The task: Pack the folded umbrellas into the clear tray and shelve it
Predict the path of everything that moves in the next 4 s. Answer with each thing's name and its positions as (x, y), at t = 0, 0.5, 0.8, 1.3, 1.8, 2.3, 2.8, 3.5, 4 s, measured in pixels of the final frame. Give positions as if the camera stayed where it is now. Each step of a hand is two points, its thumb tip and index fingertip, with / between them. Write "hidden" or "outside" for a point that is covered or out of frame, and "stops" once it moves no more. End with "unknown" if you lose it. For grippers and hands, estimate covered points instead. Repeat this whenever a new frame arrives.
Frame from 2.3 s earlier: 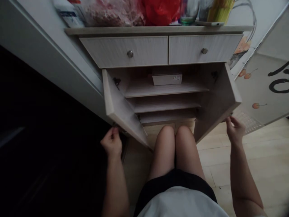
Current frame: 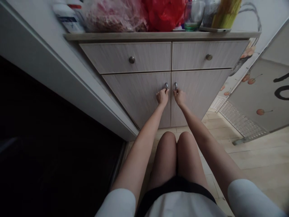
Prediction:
left-hinged pale wood cabinet door: (142, 98) (142, 101) (142, 101) (142, 101) (142, 99) (142, 102) (139, 113) (113, 124) (98, 128)
right-hinged pale wood cabinet door: (196, 96) (198, 98) (198, 98) (198, 98) (197, 97) (198, 99) (204, 105) (225, 113) (240, 116)
left hand: (168, 90)/(168, 92) (151, 104)/(153, 95) (151, 107)/(153, 98) (158, 108)/(160, 100) (168, 91)/(167, 90) (167, 95)/(168, 95) (153, 117)/(154, 116) (98, 147)/(96, 144) (74, 153)/(75, 154)
right hand: (174, 91)/(175, 92) (191, 106)/(189, 92) (187, 106)/(188, 96) (184, 106)/(185, 97) (175, 88)/(174, 87) (177, 92)/(176, 91) (198, 110)/(196, 108) (243, 128)/(241, 125) (272, 126)/(267, 128)

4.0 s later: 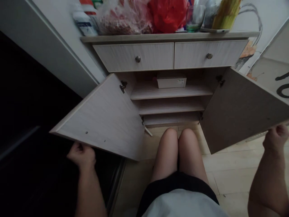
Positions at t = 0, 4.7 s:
left-hinged pale wood cabinet door: (106, 121) (97, 125)
white plastic box with label: (172, 81) (150, 88)
left hand: (87, 141)/(87, 142) (136, 89)/(136, 91)
right hand: (269, 120)/(266, 123) (179, 88)/(180, 82)

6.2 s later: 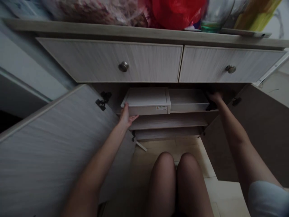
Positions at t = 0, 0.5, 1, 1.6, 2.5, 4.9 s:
left-hinged pale wood cabinet door: (63, 157) (63, 157) (88, 148) (141, 119) (140, 113) (138, 119)
right-hinged pale wood cabinet door: (253, 134) (253, 134) (245, 134) (208, 117) (204, 112) (210, 120)

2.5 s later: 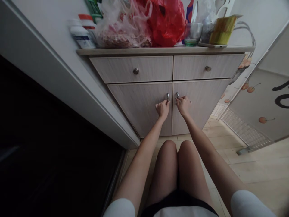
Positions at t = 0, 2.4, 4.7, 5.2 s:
left-hinged pale wood cabinet door: (144, 108) (144, 109) (102, 135) (94, 137)
right-hinged pale wood cabinet door: (197, 105) (199, 108) (244, 124) (248, 124)
right hand: (177, 99)/(178, 100) (182, 96)/(180, 102) (272, 138)/(268, 139) (277, 136)/(278, 141)

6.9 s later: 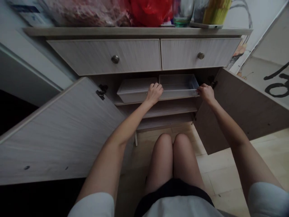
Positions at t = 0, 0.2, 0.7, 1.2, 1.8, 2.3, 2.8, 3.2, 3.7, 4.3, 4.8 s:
clear plastic tray: (179, 87) (180, 94) (174, 128) (172, 133) stops
black patterned folded umbrella: hidden hidden (190, 86) (190, 86) (190, 86) (190, 85) (185, 97) (178, 110) (169, 127) (169, 126) (171, 125)
left hand: (162, 91)/(163, 92) (161, 103)/(161, 104) (152, 142)/(153, 143) (151, 146)/(152, 144) (152, 134)/(153, 130) (150, 135)/(151, 130) stops
right hand: (198, 90)/(197, 91) (202, 100)/(201, 101) (197, 135)/(197, 136) (195, 140)/(194, 142) (193, 104)/(194, 101) (189, 91)/(193, 88) unknown

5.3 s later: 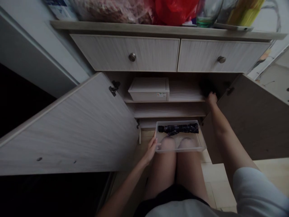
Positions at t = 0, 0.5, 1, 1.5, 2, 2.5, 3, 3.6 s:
navy patterned folded umbrella: (206, 89) (198, 100) (188, 136) (179, 137) (180, 138) (179, 136) (178, 137) (178, 139)
blue folded umbrella: (215, 90) (215, 90) (215, 90) (215, 90) (215, 90) (210, 87) (204, 98) (189, 124)
right hand: (205, 99)/(210, 94) (208, 106)/(207, 103) (202, 138)/(196, 130) (194, 138)/(188, 132) (196, 113)/(196, 112) (212, 94)/(215, 92) unknown

